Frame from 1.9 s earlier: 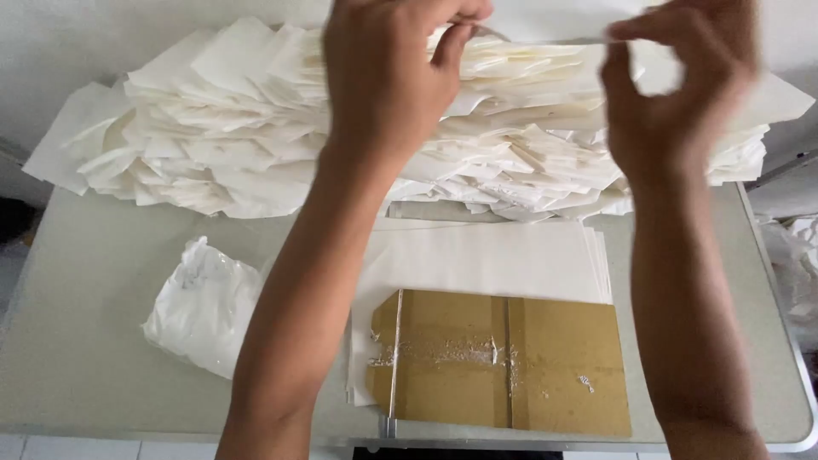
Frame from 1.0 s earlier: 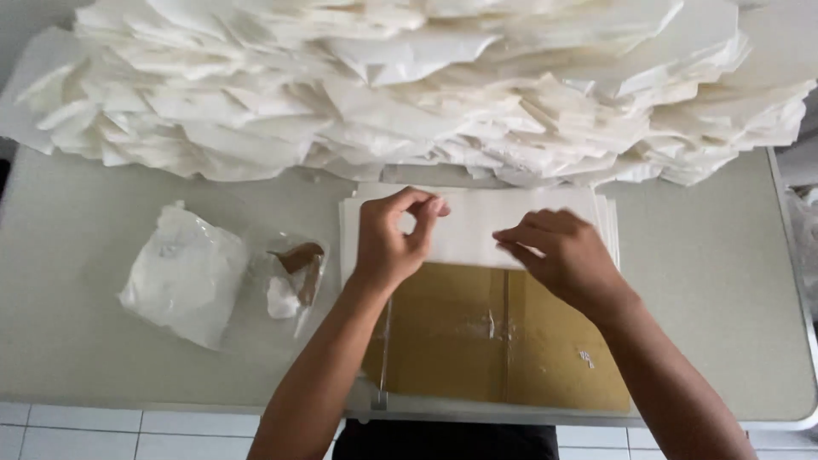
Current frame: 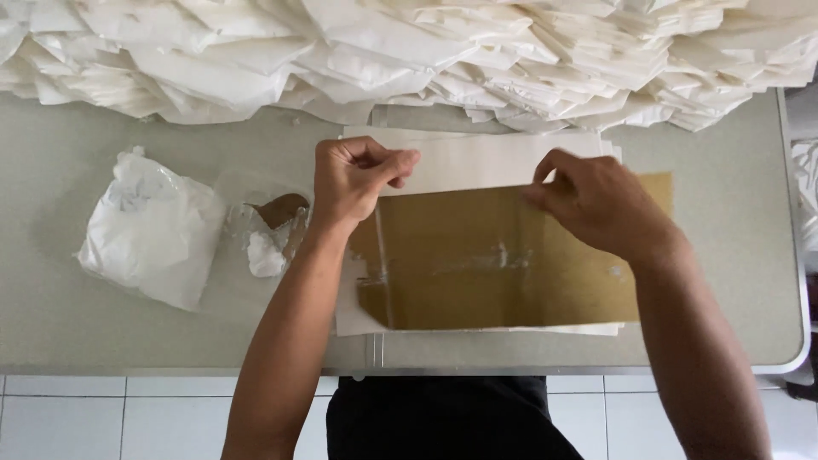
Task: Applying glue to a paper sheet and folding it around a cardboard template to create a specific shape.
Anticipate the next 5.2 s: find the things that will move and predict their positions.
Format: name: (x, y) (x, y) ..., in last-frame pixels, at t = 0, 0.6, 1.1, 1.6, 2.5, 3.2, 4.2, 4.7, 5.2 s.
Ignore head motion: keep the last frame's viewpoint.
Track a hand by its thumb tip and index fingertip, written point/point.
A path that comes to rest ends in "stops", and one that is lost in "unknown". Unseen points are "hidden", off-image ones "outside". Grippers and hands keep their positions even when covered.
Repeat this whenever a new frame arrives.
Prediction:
brown cardboard template: (511, 256) (508, 238) (478, 257) (478, 260) (475, 274) stops
left hand: (419, 152)/(410, 165) (402, 127)/(381, 167) (411, 156)/(401, 156) (404, 153)/(407, 147) (403, 191)/(402, 131) (405, 193)/(420, 136) (455, 192)/(446, 171) (458, 188)/(451, 180) (457, 191)/(454, 177)
right hand: (527, 194)/(537, 187) (419, 207)/(451, 188) (405, 223)/(409, 212) (484, 159)/(498, 130) (453, 187)/(458, 119) (466, 199)/(471, 113) (350, 198)/(263, 181) (343, 187)/(269, 194) (343, 197)/(263, 181)

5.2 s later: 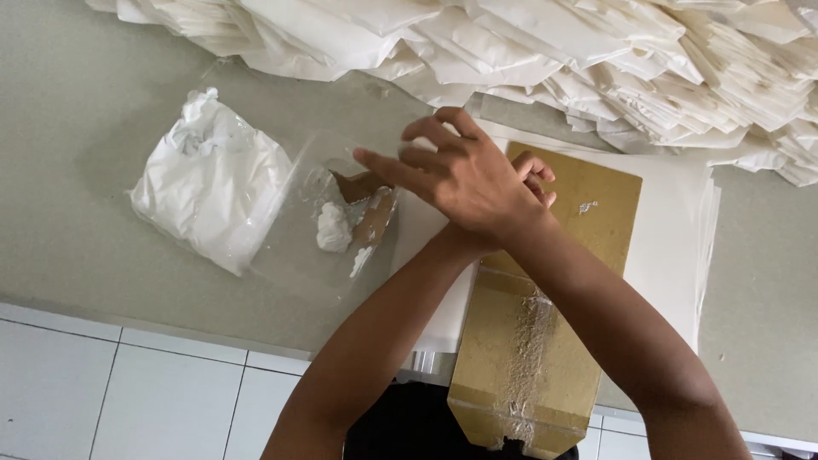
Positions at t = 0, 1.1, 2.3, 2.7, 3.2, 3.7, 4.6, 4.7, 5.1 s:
cardboard glue spreader: (373, 220) (375, 197) (349, 223) (330, 223) (482, 178) (674, 174) (406, 220) (383, 223) (381, 201)
left hand: (546, 200)/(547, 184) (554, 197)/(547, 183) (548, 194)/(548, 179) (547, 198)/(548, 180) (546, 207)/(539, 190) (547, 227)/(541, 179) (494, 196)/(482, 170) (428, 209)/(425, 203) (461, 191)/(449, 172)
right hand: (428, 182)/(360, 149) (369, 203)/(349, 174) (383, 224)/(374, 229) (363, 218)/(356, 216) (512, 209)/(543, 185) (681, 211)/(701, 202) (452, 216)/(439, 219) (421, 194)/(416, 200) (408, 173)/(389, 167)

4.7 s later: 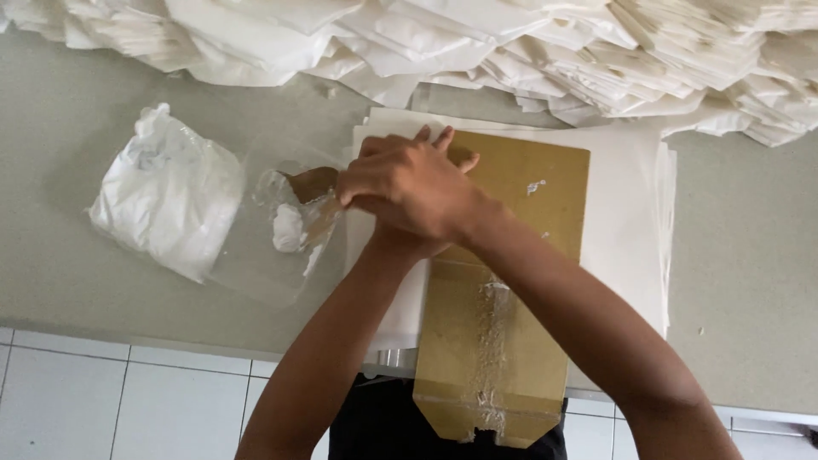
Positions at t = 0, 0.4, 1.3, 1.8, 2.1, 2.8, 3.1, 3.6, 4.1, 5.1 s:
brown cardboard template: (501, 281) (501, 281) (507, 275) (518, 290) (512, 239) (538, 155) (518, 168) (517, 158) (518, 159) (525, 161)
cardboard glue spreader: (325, 217) (329, 196) (337, 192) stops
left hand: (378, 201)/(372, 195) (417, 181)/(403, 164) (503, 197)/(476, 128) (503, 212)/(470, 139) (521, 170)/(482, 113) (516, 113)/(429, 65) (489, 143)/(451, 89) (486, 135)/(452, 88) (476, 126)/(451, 99) (484, 126)/(461, 96)
right hand: (354, 184)/(352, 191) (349, 167)/(328, 162) (614, 146)/(630, 121) (622, 146)/(619, 129) (670, 155)/(635, 129) (625, 157)/(669, 122) (615, 165)/(680, 128) (639, 190)/(730, 143) (662, 218)/(730, 193) (642, 238)/(723, 205)

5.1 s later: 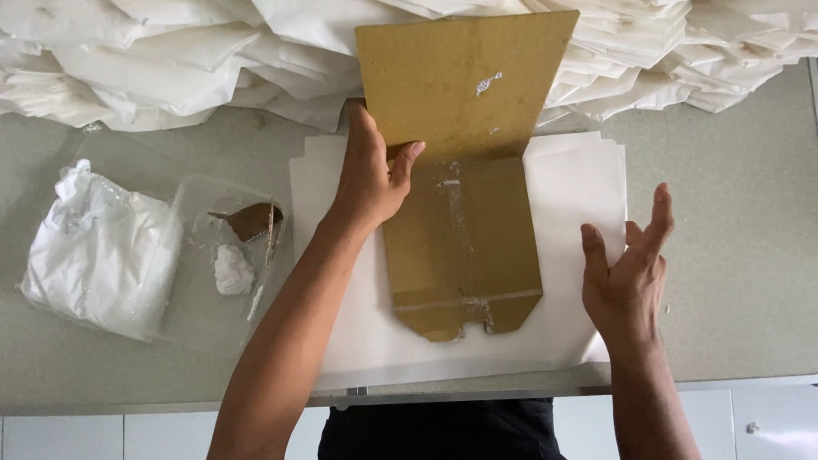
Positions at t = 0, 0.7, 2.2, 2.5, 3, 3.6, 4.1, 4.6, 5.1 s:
brown cardboard template: (456, 174) (449, 175) (437, 168) (445, 169) (444, 169) (447, 170) (437, 164) stops
cardboard glue spreader: (271, 233) (271, 233) (271, 233) (271, 233) (224, 237) (519, 152) (512, 171) (497, 176) (464, 204)
white paper sheet: (460, 259) (454, 259) (457, 276) (458, 277) (456, 276) (461, 275) stops
left hand: (416, 139)/(388, 111) (412, 139)/(385, 112) (467, 202)/(361, 112) (437, 176)/(367, 110) (421, 162)/(366, 105) (451, 202)/(363, 105) (456, 233)/(437, 208) (477, 316)/(480, 286) (477, 317)/(479, 286)
right hand: (591, 231)/(663, 188) (588, 239)/(675, 191) (449, 294)/(474, 227) (349, 242)/(326, 222) (241, 232)/(226, 225) (514, 185)/(529, 174) (523, 195)/(531, 188) (500, 202)/(516, 185) (480, 209)/(471, 208)

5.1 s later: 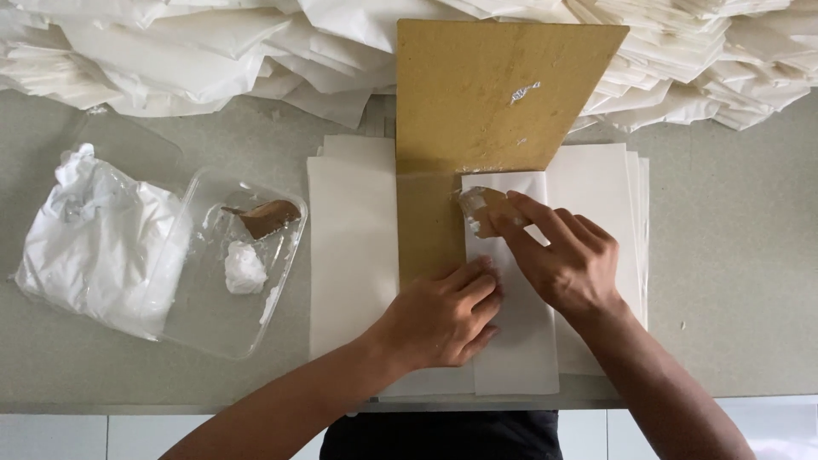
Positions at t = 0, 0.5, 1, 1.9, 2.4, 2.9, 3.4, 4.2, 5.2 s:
cardboard glue spreader: (488, 211) (473, 205) (501, 184) (492, 184) (480, 185) (470, 158) (468, 168) (475, 207) (518, 188)
right hand: (508, 218)/(499, 217) (497, 215)/(485, 215) (515, 207)/(521, 179) (492, 203)/(493, 186) (481, 199)/(474, 185) (494, 162)/(475, 165) (481, 180)/(478, 175) (493, 213)/(485, 221) (527, 208)/(562, 172)

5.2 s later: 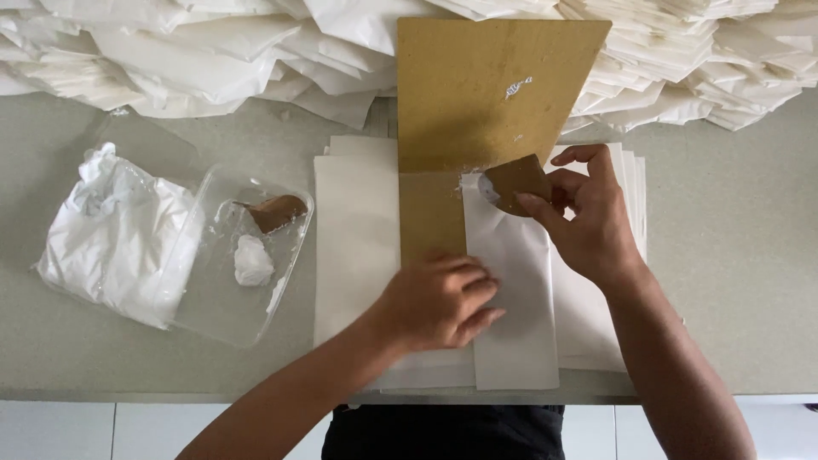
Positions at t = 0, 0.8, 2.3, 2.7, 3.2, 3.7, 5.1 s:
cardboard glue spreader: (514, 184) (493, 213) (471, 197) (480, 234) (489, 219) (480, 220) (479, 251)
left hand: (498, 309)/(489, 291) (435, 160)/(401, 123) stops
right hand: (522, 202)/(555, 167) (486, 227)/(475, 218) (495, 206)/(475, 212) (501, 245)/(497, 254) (505, 219)/(500, 196) (493, 210)/(472, 200) (496, 246)/(477, 243)

